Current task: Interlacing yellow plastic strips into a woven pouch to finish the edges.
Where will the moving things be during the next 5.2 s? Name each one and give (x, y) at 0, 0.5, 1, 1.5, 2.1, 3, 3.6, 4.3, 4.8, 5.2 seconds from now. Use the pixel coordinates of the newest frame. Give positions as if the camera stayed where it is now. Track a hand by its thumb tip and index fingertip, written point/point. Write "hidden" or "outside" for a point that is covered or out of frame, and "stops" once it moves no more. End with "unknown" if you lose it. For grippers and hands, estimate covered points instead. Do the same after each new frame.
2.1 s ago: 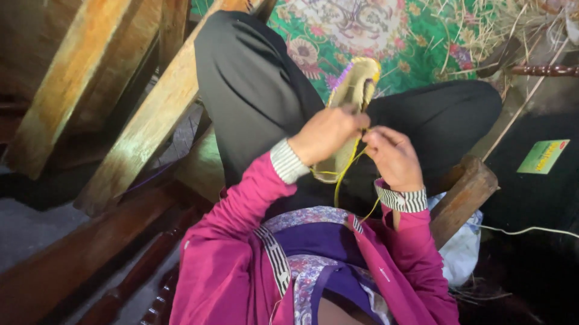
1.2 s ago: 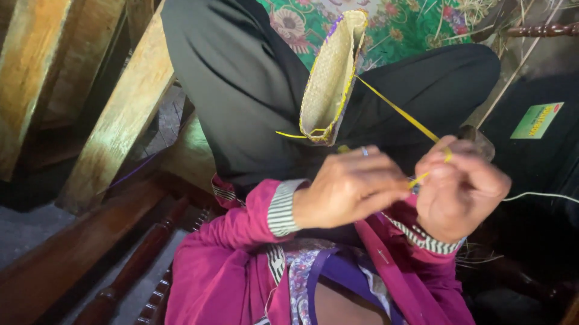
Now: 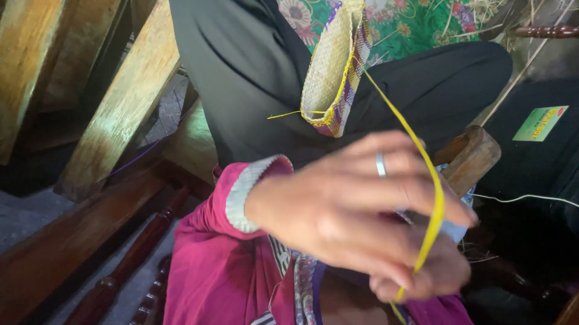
checkered woven pouch: (337, 68) (340, 99) (361, 136) (361, 124) (346, 111) (356, 119) (356, 119) (355, 115) (357, 112) (354, 105)
yellow plastic strip: (436, 185) (437, 204) (431, 51) (457, 52) (439, 49) (447, 44) (428, 43) (390, 36) (373, 39) (380, 40)
metal needle: hidden hidden hidden (408, 112) (404, 102) (409, 107) (401, 104) (383, 97) (368, 115) (363, 115)
left hand: (414, 270)/(399, 245) (359, 63)/(357, 61) (359, 98)/(357, 98) (369, 90)/(368, 91) (368, 86)/(365, 86) (369, 109)/(370, 102) (366, 112)/(370, 101) (364, 108)/(366, 94) (363, 103)/(365, 92) (361, 90)/(370, 83)
right hand: (390, 293)/(386, 294) (489, 314)/(484, 310) (483, 181)/(493, 170) (437, 102)/(444, 98) (445, 88)/(450, 88) (448, 89)/(452, 88) (431, 79)/(436, 77) (402, 78)/(407, 74) (388, 102)/(394, 84) (373, 119)/(369, 105)

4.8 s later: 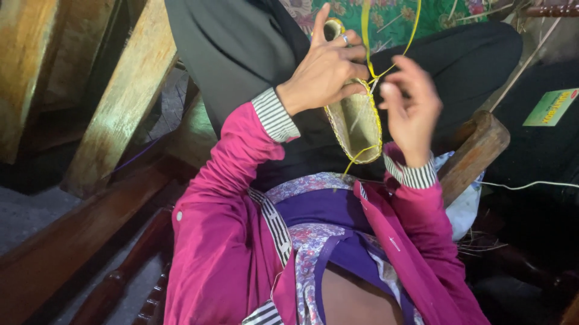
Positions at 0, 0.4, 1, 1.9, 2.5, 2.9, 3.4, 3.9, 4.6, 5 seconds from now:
checkered woven pouch: (351, 101) (348, 93) (348, 95) (349, 103) (347, 101) (347, 103) (341, 102) (343, 83) (361, 90) (381, 117)
yellow plastic strip: (365, 23) (372, 24) (410, 24) (393, 33) (390, 32) (401, 42) (387, 39) (397, 34) (374, 83) (386, 102)
metal needle: (364, 104) (357, 104) (359, 126) (362, 120) (360, 122) (365, 122) (362, 152) hidden hidden hidden
left hand: (358, 91)/(360, 79) (355, 78)/(365, 70) (356, 83)/(365, 73) (366, 84)/(359, 82) (362, 93)/(358, 86) (358, 102)/(359, 93) (347, 93)/(358, 91) (385, 94)/(384, 87) (361, 73)/(377, 45) (379, 111)/(392, 75)
right hand: (383, 89)/(388, 70) (368, 108)/(363, 93) (359, 127)/(358, 129) (360, 128)/(363, 130) (360, 131)/(359, 132) (367, 136)/(364, 135) (361, 154)/(358, 152) (386, 120)/(385, 111) (372, 165)/(369, 133) (390, 109)/(388, 109)

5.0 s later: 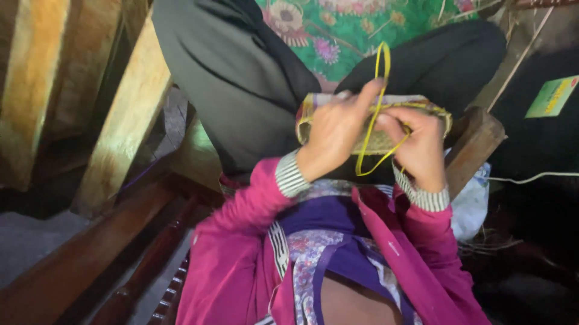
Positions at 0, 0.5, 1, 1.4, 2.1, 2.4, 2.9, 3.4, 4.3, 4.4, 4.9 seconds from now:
checkered woven pouch: (373, 124) (370, 100) (369, 100) (365, 102) (364, 101) (368, 101) (364, 99) (361, 100) (366, 100) (363, 98) (360, 92)
yellow plastic strip: (376, 108) (387, 99) (375, 124) (385, 130) (380, 131) (383, 125) (394, 116) (394, 119) (360, 169) (358, 158) (345, 163)
left hand: (370, 117)/(379, 83) (338, 106)/(323, 72) (349, 114)/(346, 96) (348, 114)/(351, 103) (343, 118)/(350, 115) (355, 127)/(349, 109) (352, 117)/(355, 102) (343, 121)/(350, 105) (334, 105)/(338, 92) (338, 102)/(338, 89) (334, 88)/(336, 81)
right hand: (381, 115)/(379, 115) (407, 110)/(411, 112) (355, 108)/(362, 104) (382, 106)/(386, 105) (375, 110)/(369, 109) (387, 105)/(381, 106) (390, 97)/(393, 100) (396, 99)/(399, 102) (409, 103)/(426, 95) (394, 93)/(408, 92) (382, 104)/(372, 82)

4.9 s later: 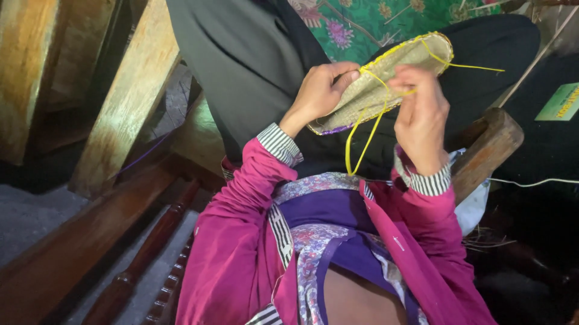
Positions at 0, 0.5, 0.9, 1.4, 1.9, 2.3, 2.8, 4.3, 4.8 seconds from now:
yellow plastic strip: (360, 158) (385, 140) (375, 172) (356, 150) (343, 153) (310, 140) (311, 140) (352, 141) (370, 162)
metal needle: hidden (415, 91) (375, 88) (378, 87) (375, 86) (373, 85) (370, 83) (384, 89) (387, 89)
left hand: (353, 77)/(355, 70) (353, 79)/(355, 71) (353, 80)/(358, 70) (354, 81)/(359, 71) (358, 84)/(364, 73) (357, 81)/(363, 74) (358, 78)/(365, 72) (370, 99)/(376, 86) (376, 113)/(387, 78)
right hand: (405, 99)/(398, 74) (447, 106)/(433, 88) (394, 101)/(387, 85) (390, 113)/(383, 91) (384, 113)/(380, 87) (367, 99)/(363, 88) (378, 94)/(371, 83) (390, 93)/(385, 91) (388, 100)/(387, 98)

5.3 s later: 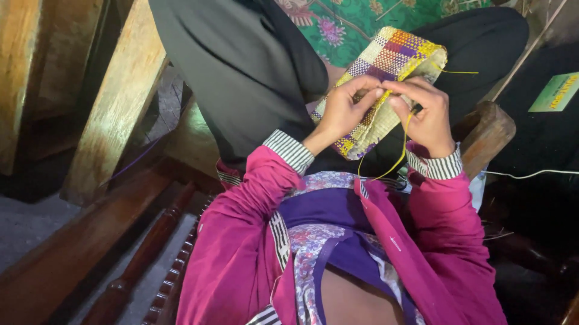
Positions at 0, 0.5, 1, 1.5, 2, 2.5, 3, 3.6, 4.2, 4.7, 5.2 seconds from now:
yellow plastic strip: (398, 161) (413, 114) (411, 116) (410, 123) (408, 128) (410, 119) (414, 112) (402, 107) (374, 94) (376, 101) (407, 121)
metal needle: (382, 85) (383, 87) (384, 88) (384, 90) (376, 101) (380, 95) (385, 89) (374, 88) hidden hidden (385, 93)
left hand: (382, 95)/(382, 89) (310, 63)/(306, 58) (359, 108)/(361, 105) (389, 107)/(389, 100) (381, 114)/(388, 108) (365, 105)/(369, 89) (381, 97)/(388, 94) (375, 103)/(373, 104) (380, 98)/(374, 91) (375, 111)/(377, 96) (388, 103)/(390, 97)
right hand: (388, 95)/(384, 86) (394, 106)/(392, 92) (395, 95)/(390, 92) (396, 103)/(395, 97) (393, 114)/(392, 94) (392, 117)/(397, 96) (393, 101)/(397, 99) (392, 100)/(395, 100) (389, 109)/(389, 104) (386, 126)/(391, 120) (408, 132)/(409, 128)

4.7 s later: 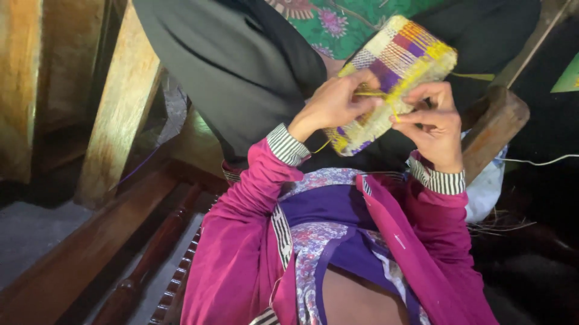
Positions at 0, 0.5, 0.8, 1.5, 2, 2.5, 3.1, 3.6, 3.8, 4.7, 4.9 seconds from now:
checkered woven pouch: (387, 84) (385, 79) (384, 79) (386, 86) (388, 85) (371, 75) (373, 59) (363, 106) (361, 91) (348, 81) (348, 86)
yellow plastic strip: (375, 95) (409, 113) (403, 113) (380, 105) (396, 111) (301, 119) (291, 117) (338, 166) (325, 163) (359, 141) (354, 142)
metal needle: hidden (385, 85) (383, 88) (389, 101) hidden hidden hidden hidden hidden (328, 55) (348, 39)
left hand: (374, 105)/(376, 89) (389, 95)/(391, 89) (382, 95)/(383, 93) (386, 114)/(382, 111) (380, 111)/(375, 105) (373, 111)/(364, 104) (367, 105)/(359, 100) (351, 94)/(357, 71) (338, 92)/(345, 81) (328, 43)/(344, 23) (358, 46)/(371, 20)
right hand: (387, 120)/(392, 113) (411, 125)/(412, 120) (410, 113)/(412, 105) (403, 114)/(404, 113) (404, 113)/(402, 112) (381, 101)/(386, 102) (394, 89)/(393, 82) (384, 81)/(368, 75) (375, 62)/(377, 57) (361, 77)/(351, 63) (354, 82)/(352, 64)

